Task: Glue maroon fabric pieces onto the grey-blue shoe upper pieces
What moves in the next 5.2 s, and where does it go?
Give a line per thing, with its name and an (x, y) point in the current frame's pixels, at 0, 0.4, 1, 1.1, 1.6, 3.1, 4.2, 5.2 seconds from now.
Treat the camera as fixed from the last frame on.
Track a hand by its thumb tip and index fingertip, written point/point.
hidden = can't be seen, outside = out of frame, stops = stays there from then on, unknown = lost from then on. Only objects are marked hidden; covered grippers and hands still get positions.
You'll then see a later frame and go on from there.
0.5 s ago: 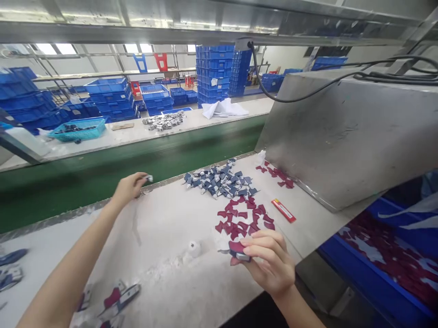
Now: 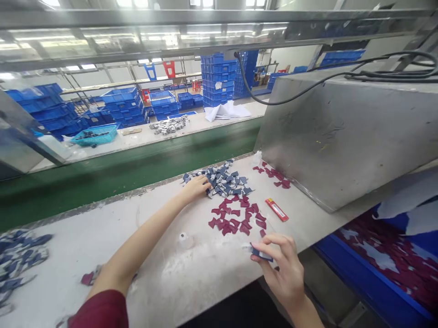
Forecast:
clear plastic glue bottle: (184, 241) (184, 241) (184, 241) (184, 241) (184, 241) (264, 269) (232, 270) (224, 267)
grey-blue shoe upper with maroon patch: (259, 252) (258, 264) (217, 290) (214, 294) (209, 285) (96, 292) stops
grey-blue shoe upper piece: hidden hidden hidden hidden hidden (217, 187) (195, 266) (195, 266)
left hand: (207, 190)/(210, 190) (102, 218)/(98, 222) (126, 275)/(129, 259) (189, 304)/(188, 276) (213, 299)/(208, 271) (218, 195)/(222, 189) (197, 271)/(195, 266) (199, 271)/(193, 268)
right hand: (257, 248)/(254, 247) (257, 259)/(251, 263) (224, 282)/(216, 294) (222, 286)/(211, 304) (217, 291)/(209, 269) (248, 262)/(255, 252) (219, 269)/(223, 258) (214, 264)/(215, 257)

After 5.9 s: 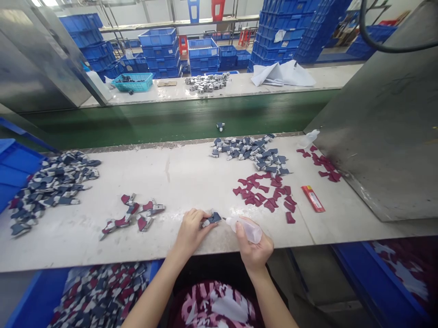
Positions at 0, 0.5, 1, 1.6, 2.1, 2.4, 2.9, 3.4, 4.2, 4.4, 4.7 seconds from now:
clear plastic glue bottle: (248, 230) (241, 231) (240, 229) (239, 229) (254, 219) (232, 204) (228, 205) stops
grey-blue shoe upper piece: (212, 219) (212, 219) (212, 218) (212, 219) (210, 219) (210, 219) (210, 219) (210, 219) (217, 224) (226, 230) (232, 232)
grey-blue shoe upper piece: (220, 127) (220, 127) (220, 127) (220, 127) (220, 127) (220, 127) (190, 128) (208, 156) stops
maroon fabric piece: hidden hidden hidden hidden hidden hidden (258, 197) (258, 204) (256, 247) (237, 240) (235, 238)
left hand: (215, 222)/(210, 220) (216, 222)/(210, 220) (215, 222)/(210, 220) (215, 223)/(210, 220) (201, 205)/(199, 189) (179, 139)/(177, 134) (186, 134)/(187, 136) (202, 199)/(198, 197) (214, 230)/(215, 224) (224, 236)/(224, 229) (226, 241)/(231, 231)
right hand: (238, 223)/(239, 219) (232, 226)/(232, 222) (229, 224)/(231, 219) (230, 224)/(229, 221) (244, 217)/(253, 216) (226, 208)/(239, 205) (255, 199)/(257, 191) (255, 204)/(254, 202) (262, 250)/(257, 249) (243, 242)/(240, 242) (239, 240)/(239, 238)

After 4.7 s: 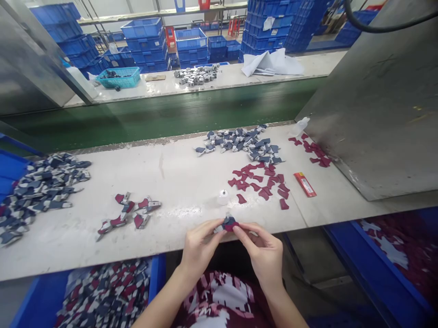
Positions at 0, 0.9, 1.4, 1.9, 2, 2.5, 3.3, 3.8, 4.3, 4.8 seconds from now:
grey-blue shoe upper piece: (228, 222) (229, 229) (230, 231) (231, 234) (231, 234) (234, 238) (235, 234) stops
maroon fabric piece: (231, 228) (232, 235) (234, 237) hidden hidden hidden hidden hidden hidden hidden
left hand: (223, 231)/(226, 221) (233, 236)/(229, 228) (234, 238)/(225, 222) (234, 243)/(228, 226) (233, 242)/(227, 226) (237, 246)/(229, 231) (234, 245)/(230, 232) (232, 242)/(234, 231) (229, 241)/(230, 229) (229, 243)/(232, 233)
right hand: (235, 229)/(235, 228) (236, 232)/(230, 223) (237, 231)/(229, 225) (239, 234)/(232, 230) (238, 235)/(230, 228) (240, 240)/(235, 232) (239, 238)/(232, 224) (244, 235)/(232, 230) (238, 236)/(229, 225) (237, 236)/(229, 229)

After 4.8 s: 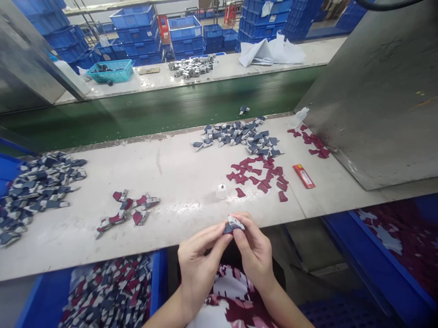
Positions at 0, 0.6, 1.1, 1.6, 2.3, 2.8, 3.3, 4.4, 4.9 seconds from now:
clear plastic glue bottle: (221, 191) (221, 191) (221, 191) (221, 191) (221, 191) (221, 191) (221, 191) (221, 191) (227, 207)
grey-blue shoe upper piece: (233, 225) (233, 228) (233, 229) (230, 227) (225, 243) (226, 261) (221, 250) (133, 196) (133, 196)
maroon fabric piece: hidden hidden hidden hidden (224, 241) (225, 258) (225, 250) (133, 195) (133, 195)
grey-blue shoe upper piece: (244, 110) (244, 110) (244, 110) (244, 110) (244, 110) (244, 110) (244, 110) (244, 110) (150, 115)
left hand: (228, 237)/(230, 226) (227, 238)/(228, 229) (228, 241)/(228, 231) (223, 236)/(225, 227) (223, 248)/(230, 232) (223, 278)/(231, 261) (215, 262)/(218, 251) (122, 160)/(124, 158) (161, 116)/(157, 118)
right hand: (235, 229)/(228, 223) (234, 230)/(226, 223) (233, 232)/(224, 225) (230, 230)/(222, 216) (227, 244)/(219, 243) (223, 276)/(230, 278) (225, 253)/(236, 256) (211, 206)/(208, 200) (221, 204)/(219, 195)

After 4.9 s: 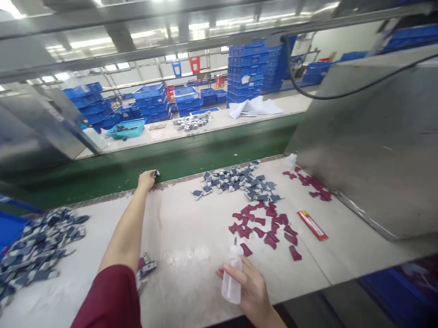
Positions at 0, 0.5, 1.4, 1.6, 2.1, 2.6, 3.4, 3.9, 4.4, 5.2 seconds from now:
clear plastic glue bottle: (232, 278) (273, 291) (261, 277) (261, 277) (265, 280) (262, 284) (256, 281) (266, 283) (265, 270) (213, 250)
grey-blue shoe upper piece: (155, 174) (221, 267) (224, 269) (224, 269) (224, 270) (224, 269) (225, 270) (226, 270) (224, 269) (204, 279)
left hand: (165, 169)/(162, 169) (212, 259)/(219, 260) (225, 273)/(227, 266) (225, 273)/(227, 266) (225, 273)/(227, 267) (226, 274)/(226, 266) (226, 275)/(227, 267) (226, 273)/(227, 267) (226, 274)/(226, 266) (206, 285)/(204, 273)
right hand: (225, 272)/(221, 265) (258, 287)/(257, 267) (248, 271)/(249, 266) (249, 270)/(250, 265) (255, 272)/(254, 268) (252, 276)/(251, 271) (247, 272)/(244, 273) (255, 273)/(255, 272) (255, 269)/(267, 263) (243, 231)/(241, 229)

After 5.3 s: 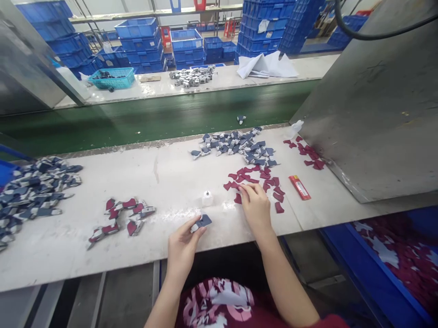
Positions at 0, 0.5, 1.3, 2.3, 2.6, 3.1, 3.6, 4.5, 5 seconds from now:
grey-blue shoe upper piece: (202, 222) (216, 222) (221, 229) (229, 238) (229, 236) (224, 237) (219, 243) hidden hidden
maroon fabric piece: (240, 187) (220, 225) (223, 231) (228, 245) (231, 241) (225, 237) (219, 243) hidden hidden
grey-blue shoe upper piece: (241, 119) (241, 119) (241, 119) (241, 119) (241, 119) (241, 119) (241, 119) (154, 131) (157, 151)
left hand: (204, 227)/(202, 217) (221, 229)/(216, 216) (228, 234)/(224, 223) (234, 248)/(231, 236) (226, 245)/(228, 233) (221, 239)/(222, 228) (221, 244)/(228, 238) (157, 131)/(153, 128) (159, 153)/(159, 151)
right hand: (241, 187)/(237, 187) (225, 220)/(223, 222) (229, 227)/(227, 224) (232, 238)/(227, 231) (228, 242)/(226, 225) (221, 242)/(225, 223) (226, 238)/(216, 246) unknown

